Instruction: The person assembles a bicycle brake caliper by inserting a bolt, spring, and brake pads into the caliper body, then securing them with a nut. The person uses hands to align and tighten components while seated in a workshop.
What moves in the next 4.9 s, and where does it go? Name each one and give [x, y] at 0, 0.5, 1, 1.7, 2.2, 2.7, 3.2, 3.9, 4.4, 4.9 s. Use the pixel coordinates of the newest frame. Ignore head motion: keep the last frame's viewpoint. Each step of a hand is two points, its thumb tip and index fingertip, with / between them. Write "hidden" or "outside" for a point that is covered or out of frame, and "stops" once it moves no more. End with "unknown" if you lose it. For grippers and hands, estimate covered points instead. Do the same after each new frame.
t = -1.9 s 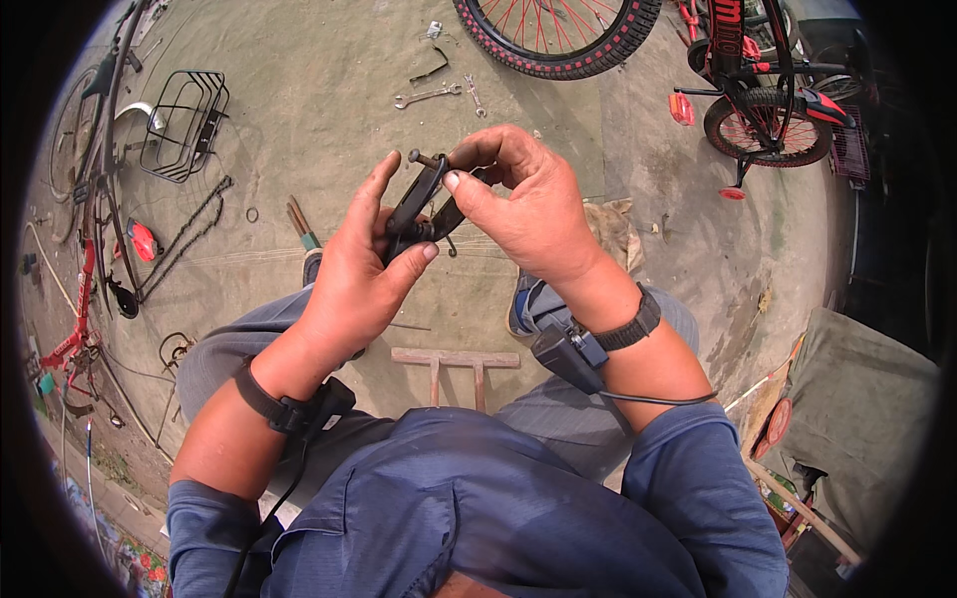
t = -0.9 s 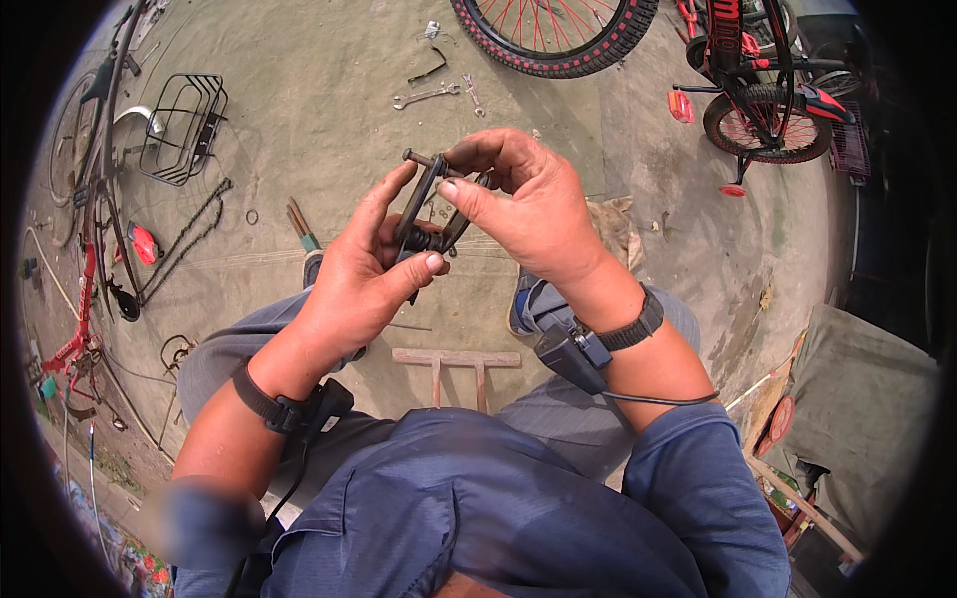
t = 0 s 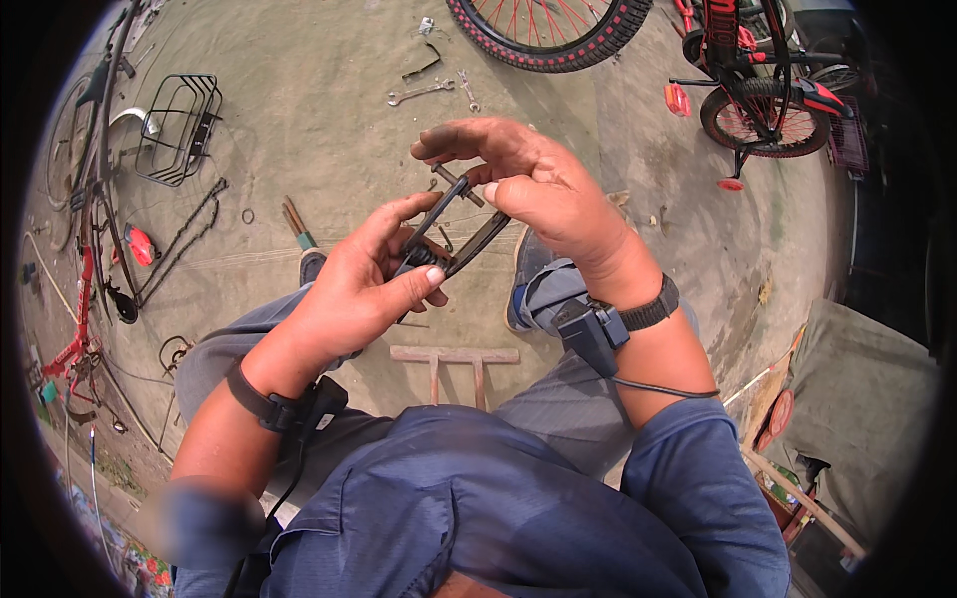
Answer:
black brake caliper with bolt: [444, 239] [445, 243] [441, 241] [214, 172] [192, 187] [190, 171] [191, 171] [211, 168] [330, 173] [400, 214]
thin wire spring: hidden hidden hidden hidden hidden hidden hidden [497, 126] [536, 100] [482, 142]
left hand: [437, 275]/[432, 199] [432, 263]/[439, 227] [429, 260]/[437, 224] [207, 203]/[227, 167] [194, 205]/[203, 168] [191, 190]/[200, 154] [197, 168]/[196, 145] [211, 174]/[225, 140] [327, 191]/[341, 149] [399, 232]/[408, 189]
right hand: [495, 190]/[435, 133] [491, 198]/[436, 146] [496, 171]/[451, 135] [473, 230]/[477, 224] [430, 230]/[435, 226] [436, 231]/[443, 227] [429, 221]/[440, 219] [491, 129]/[495, 125] [539, 97]/[532, 84] [488, 148]/[479, 130]

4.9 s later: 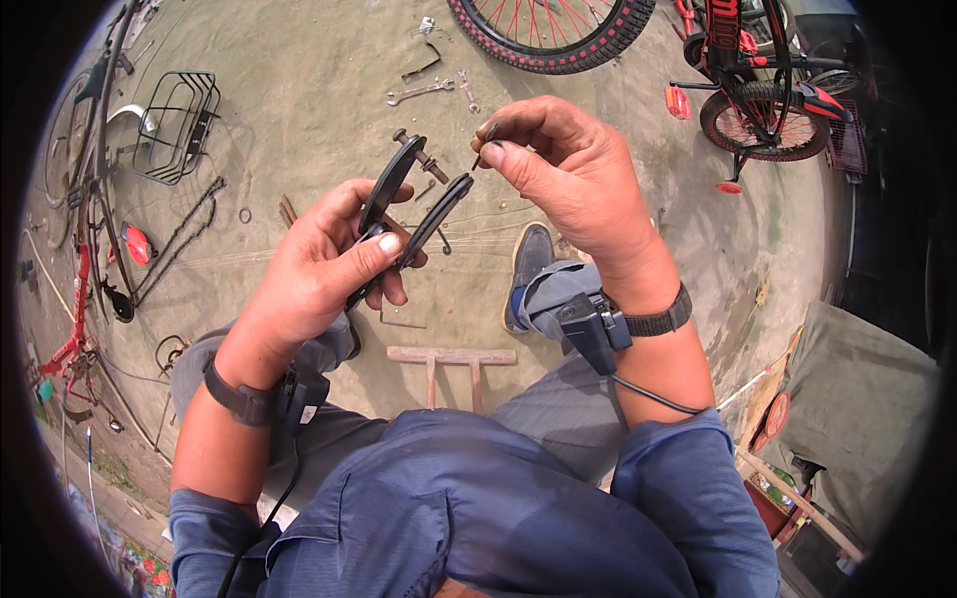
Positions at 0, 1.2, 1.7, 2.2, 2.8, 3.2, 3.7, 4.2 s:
thin wire spring: [484, 145] [468, 156] [462, 155] [461, 163] [460, 182] hidden hidden hidden
right hand: [490, 152]/[482, 133] [469, 169]/[460, 152] [466, 180]/[460, 155] [466, 188]/[462, 163] [459, 174]/[430, 147] [451, 178]/[412, 152] [470, 163]/[443, 144] [470, 146]/[435, 155]

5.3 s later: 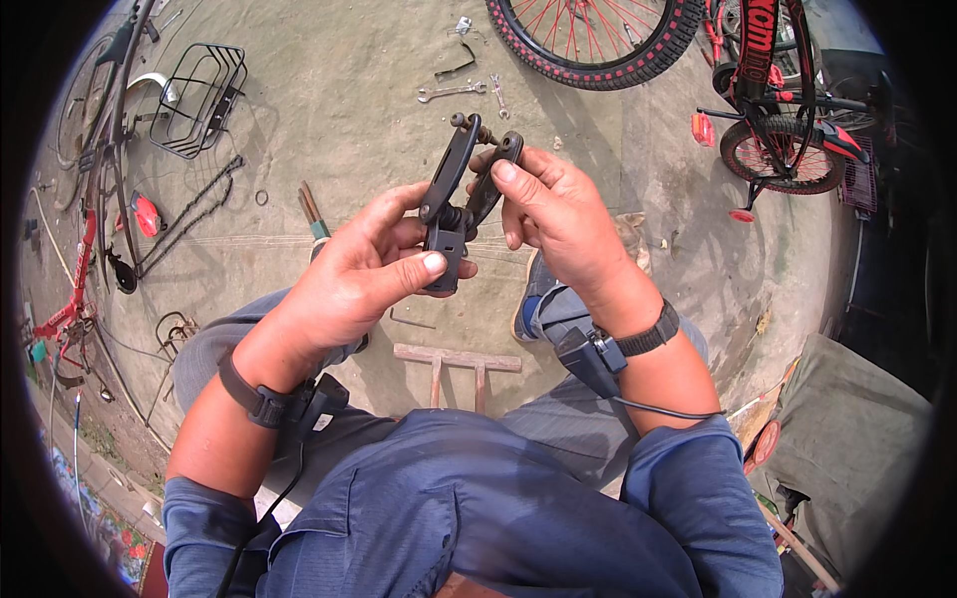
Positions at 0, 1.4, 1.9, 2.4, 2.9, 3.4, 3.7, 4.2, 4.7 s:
black brake caliper with bolt: [461, 202] [501, 208] [490, 207] [480, 210] [468, 215] stops
thin wire spring: hidden [500, 149] [485, 162] [480, 184] hidden hidden hidden hidden hidden
left hand: [444, 260]/[444, 189] [467, 277]/[458, 211] [470, 272]/[453, 198] [466, 264]/[452, 207] [434, 231]/[465, 218] [428, 221]/[467, 217] stops
right hand: [499, 158]/[475, 176] [545, 175]/[491, 146] [506, 190]/[486, 155] [480, 196]/[472, 173] [499, 170]/[484, 191] stops

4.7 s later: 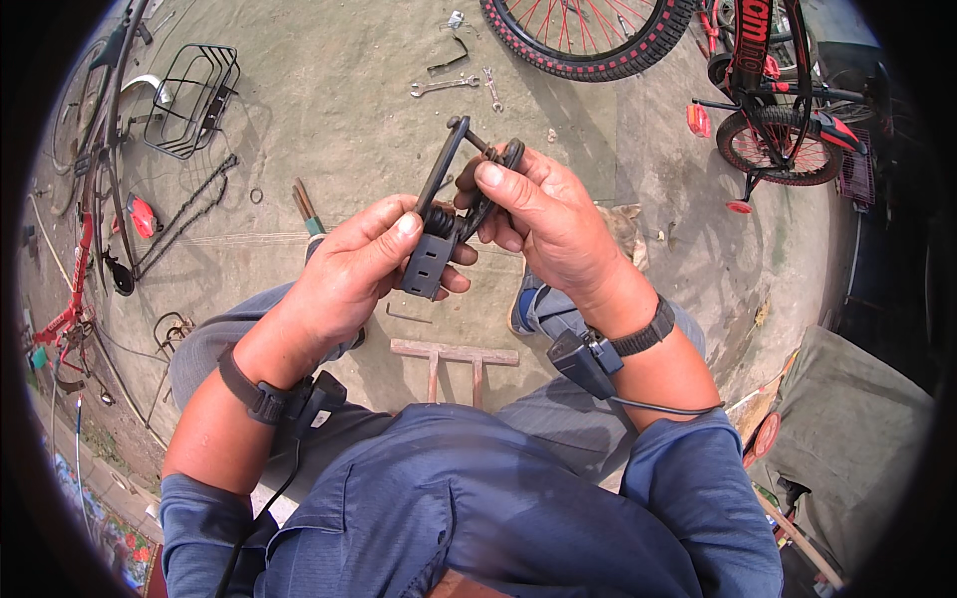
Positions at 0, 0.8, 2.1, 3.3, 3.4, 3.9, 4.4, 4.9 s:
right hand: [487, 166]/[467, 179] [488, 165]/[458, 180] [509, 142]/[460, 178] [539, 122]/[473, 158] [543, 121]/[473, 154] [544, 121]/[474, 152] [545, 122]/[474, 149] [542, 119]/[481, 147]

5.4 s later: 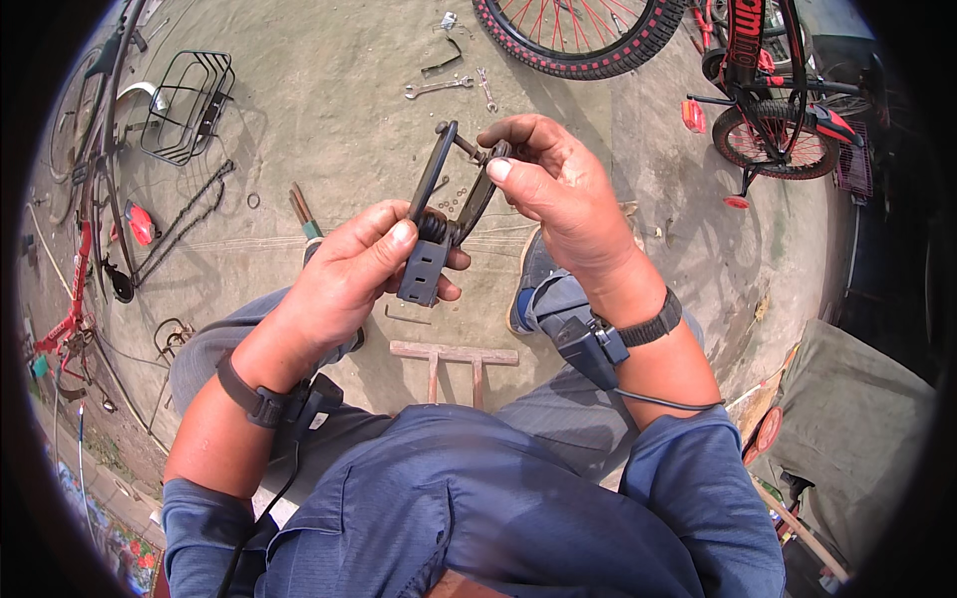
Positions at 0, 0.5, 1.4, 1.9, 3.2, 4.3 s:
black brake caliper with bolt: [446, 212] [451, 219] [453, 223] [455, 225] [429, 243] [438, 244]
left hand: [409, 221]/[442, 224] [417, 229]/[450, 226] [424, 231]/[452, 234] [424, 238]/[453, 235] [358, 175]/[446, 229] [361, 186]/[465, 220]
right hand: [495, 164]/[484, 143] [497, 179]/[486, 163] [497, 181]/[483, 153] [496, 177]/[475, 142] [454, 205]/[446, 183] [449, 203]/[436, 186]

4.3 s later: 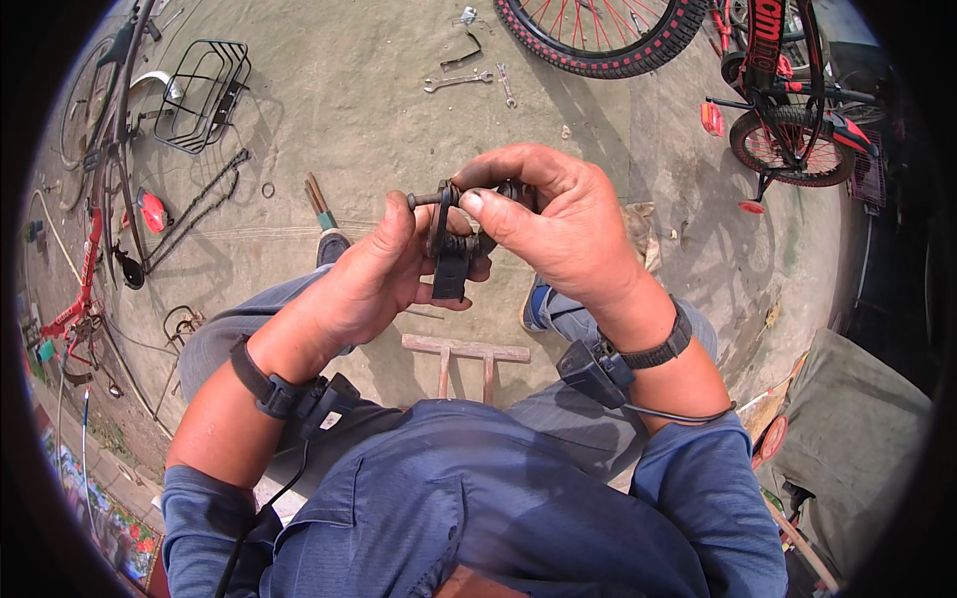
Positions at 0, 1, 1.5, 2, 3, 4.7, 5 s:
black brake caliper with bolt: [459, 239] [456, 243] [410, 207] [297, 157] [297, 130] [340, 173] [413, 237]
thin wire spring: hidden hidden [549, 173] [515, 190] [482, 193] hidden hidden
small metal washer: hidden hidden hidden hidden hidden [487, 146] [486, 175]
left hand: [383, 178]/[486, 216] [416, 200]/[475, 234] [349, 170]/[431, 202] [217, 158]/[337, 155] [247, 111]/[328, 121] [266, 153]/[368, 168] [356, 191]/[441, 232]
right hand: [473, 198]/[459, 180] [504, 155]/[472, 162] [552, 126]/[520, 127] [501, 194]/[509, 193] [474, 198]/[487, 197] [489, 147]/[485, 149] [489, 164]/[477, 157]

